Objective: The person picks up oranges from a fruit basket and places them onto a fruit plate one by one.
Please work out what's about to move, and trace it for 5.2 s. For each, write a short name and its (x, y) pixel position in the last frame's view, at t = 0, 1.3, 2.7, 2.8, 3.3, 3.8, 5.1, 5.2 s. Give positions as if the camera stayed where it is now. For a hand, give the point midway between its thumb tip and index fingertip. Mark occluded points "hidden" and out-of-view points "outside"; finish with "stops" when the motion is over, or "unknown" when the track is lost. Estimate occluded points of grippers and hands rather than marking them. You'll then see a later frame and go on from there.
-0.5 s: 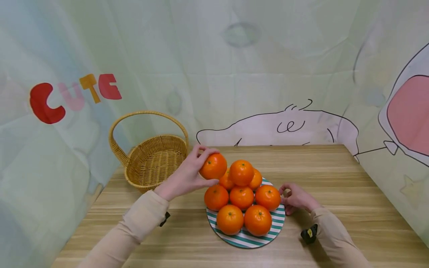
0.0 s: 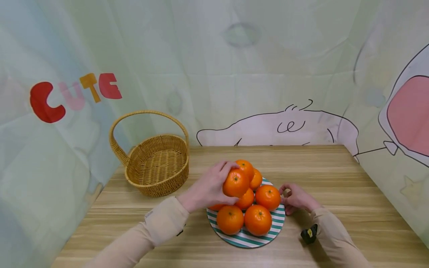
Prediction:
orange: (235, 183) (247, 196) stops
left hand: (230, 183) (242, 195) (244, 196) stops

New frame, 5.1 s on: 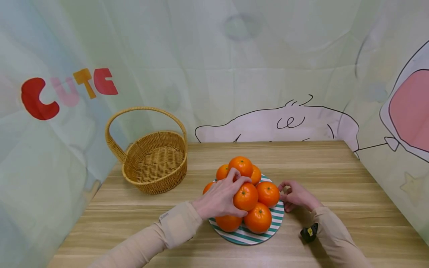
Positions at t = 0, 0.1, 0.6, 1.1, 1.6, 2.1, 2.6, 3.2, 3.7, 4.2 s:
orange: (245, 197) (245, 196) (245, 196) (246, 197) (247, 194) (253, 193) (256, 193) stops
left hand: (242, 197) (242, 197) (242, 197) (242, 197) (244, 193) (249, 191) (251, 189) stops

